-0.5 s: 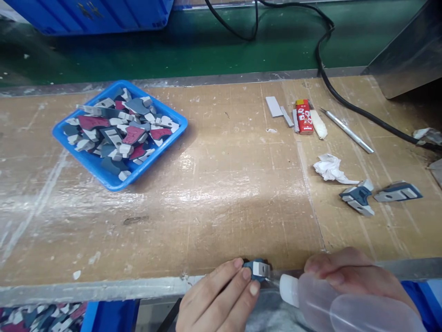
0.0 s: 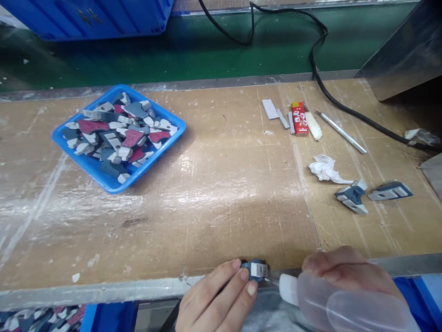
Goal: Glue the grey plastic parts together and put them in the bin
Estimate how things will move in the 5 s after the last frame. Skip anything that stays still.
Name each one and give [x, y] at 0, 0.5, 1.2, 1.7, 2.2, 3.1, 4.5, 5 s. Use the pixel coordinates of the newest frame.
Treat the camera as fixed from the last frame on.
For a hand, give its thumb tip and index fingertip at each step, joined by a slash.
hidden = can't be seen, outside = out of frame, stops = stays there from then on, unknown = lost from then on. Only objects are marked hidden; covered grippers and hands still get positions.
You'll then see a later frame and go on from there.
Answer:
grey and white plastic part: [253, 269] [252, 267] [258, 266] [257, 263] [257, 265] [258, 271] outside hidden
translucent glue bottle: [342, 307] [393, 316] outside outside hidden [376, 247] [334, 236] [334, 236]
right hand: [301, 283]/[307, 285] [379, 322]/[374, 282] outside/[368, 294] outside/[349, 298] unknown

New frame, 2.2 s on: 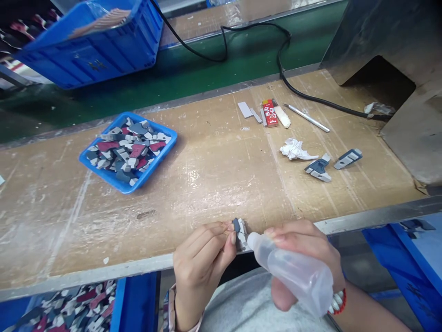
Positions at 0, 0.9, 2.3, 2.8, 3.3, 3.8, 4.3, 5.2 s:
grey and white plastic part: [238, 231] [237, 233] outside outside outside outside outside outside
translucent glue bottle: [294, 272] [310, 194] [289, 196] stops
left hand: [232, 235]/[238, 243] [232, 243]/[234, 229] unknown
right hand: [260, 302]/[273, 242] [318, 199]/[305, 184] outside/[260, 323] unknown

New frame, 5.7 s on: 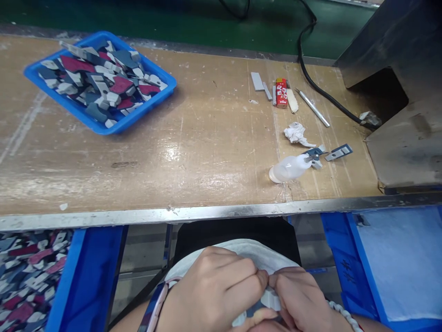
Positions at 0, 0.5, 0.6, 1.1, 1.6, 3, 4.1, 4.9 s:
grey and white plastic part: [258, 305] [256, 308] [256, 308] [256, 310] [255, 311] [256, 307] [250, 299] [246, 295]
left hand: [279, 322]/[269, 291] [280, 325]/[270, 297] [279, 325]/[270, 297] [281, 331]/[271, 299] [280, 328]/[269, 300] [281, 330]/[271, 295] [275, 318]/[268, 290] [270, 307]/[265, 284]
right hand: [261, 322]/[292, 328] [264, 325]/outside [263, 321]/outside [270, 314]/outside [267, 312]/outside [269, 313]/outside [266, 307]/[285, 318] outside/[282, 312]

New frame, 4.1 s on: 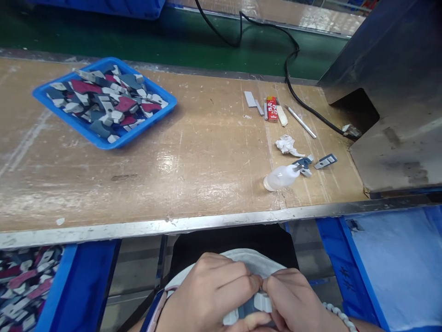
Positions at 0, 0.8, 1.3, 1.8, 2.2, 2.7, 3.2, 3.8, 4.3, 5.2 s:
grey and white plastic part: [249, 306] [245, 303] [246, 304] [247, 303] [247, 302] [246, 301] [245, 279] [270, 285] [276, 300] [260, 288]
left hand: [272, 322]/[266, 296] [268, 313]/[263, 291] [268, 318]/[263, 294] [268, 314]/[264, 294] [268, 317]/[263, 295] [265, 311]/[259, 293] [272, 303]/[263, 271] outside/[277, 248] [273, 290]/[274, 271] [256, 282]/[239, 278]
right hand: [264, 311]/[284, 325] outside/[280, 320] outside/[278, 321] outside/[279, 322] outside/[278, 318] outside/[273, 314] [253, 322]/[274, 299] [279, 256]/[251, 294] unknown

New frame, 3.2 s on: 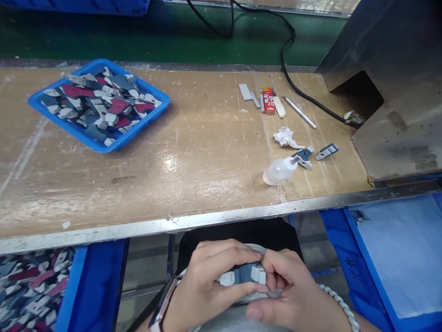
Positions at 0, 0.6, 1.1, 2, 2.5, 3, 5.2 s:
grey and white plastic part: [244, 275] [269, 279] [274, 294] [256, 281] [251, 278] [246, 269] [360, 226]
left hand: [272, 296]/[264, 265] outside/[276, 243] [274, 284]/[274, 266] [256, 276]/[240, 273] [255, 287]/[240, 273] [249, 275]/[235, 263] unknown
right hand: [252, 316]/[275, 293] [279, 250]/[253, 288] unknown

